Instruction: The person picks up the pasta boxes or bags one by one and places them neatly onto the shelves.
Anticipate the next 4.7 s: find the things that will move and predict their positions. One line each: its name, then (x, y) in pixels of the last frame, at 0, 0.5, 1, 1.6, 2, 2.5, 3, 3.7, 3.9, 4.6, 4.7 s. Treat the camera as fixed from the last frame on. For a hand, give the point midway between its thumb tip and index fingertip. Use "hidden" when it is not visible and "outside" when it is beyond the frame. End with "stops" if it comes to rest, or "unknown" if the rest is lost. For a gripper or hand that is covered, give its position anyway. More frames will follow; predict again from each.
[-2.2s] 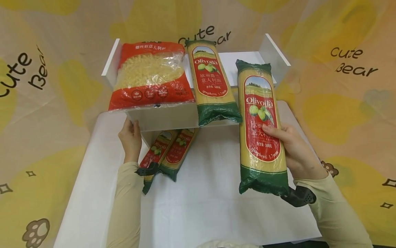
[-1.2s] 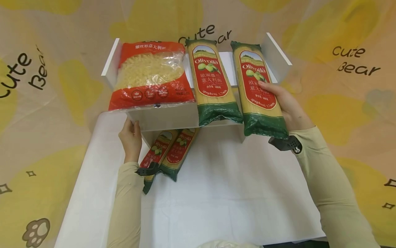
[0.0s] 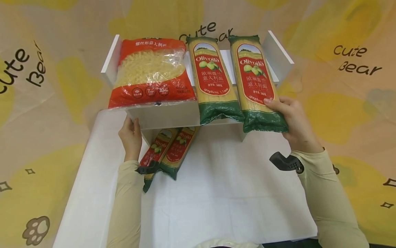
green and yellow spaghetti pack: (256, 82) (253, 73) stops
right hand: (263, 99) (259, 85) (269, 92) (262, 120) (242, 135) (217, 144) (196, 149) (184, 153) stops

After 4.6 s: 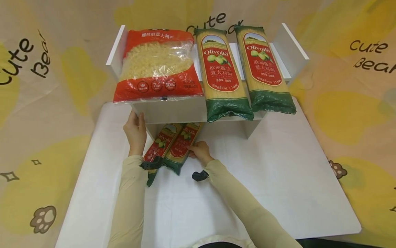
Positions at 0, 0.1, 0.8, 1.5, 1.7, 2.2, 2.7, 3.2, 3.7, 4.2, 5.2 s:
green and yellow spaghetti pack: (183, 143) (183, 143) (189, 151) (190, 153) (190, 154) (193, 158) (191, 169) (188, 178) (189, 177) (195, 154) (190, 125)
right hand: (186, 148) (187, 149) (193, 157) (189, 156) (189, 156) (191, 161) (190, 172) (186, 180) (189, 177) (195, 157) (192, 124)

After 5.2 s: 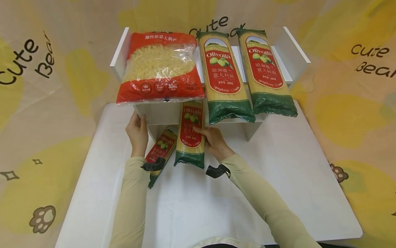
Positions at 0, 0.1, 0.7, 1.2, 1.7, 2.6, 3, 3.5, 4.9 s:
green and yellow spaghetti pack: (192, 126) (191, 125) (191, 124) (189, 118) stops
green and yellow spaghetti pack: (161, 151) (161, 151) (161, 151) (161, 151) (161, 151) (161, 151) (159, 151) (164, 154) (216, 162)
right hand: (193, 126) (192, 124) (193, 136) (190, 129) (196, 129) (173, 156) (167, 152) (170, 156) (218, 161)

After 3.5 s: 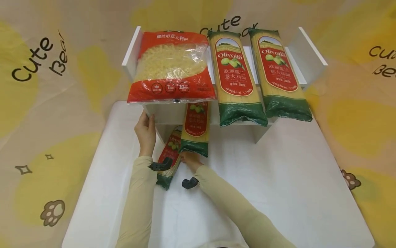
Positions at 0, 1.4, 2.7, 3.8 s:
green and yellow spaghetti pack: (171, 154) (224, 164) (227, 170) (246, 183)
right hand: (177, 155) (225, 162) (226, 167) (244, 177)

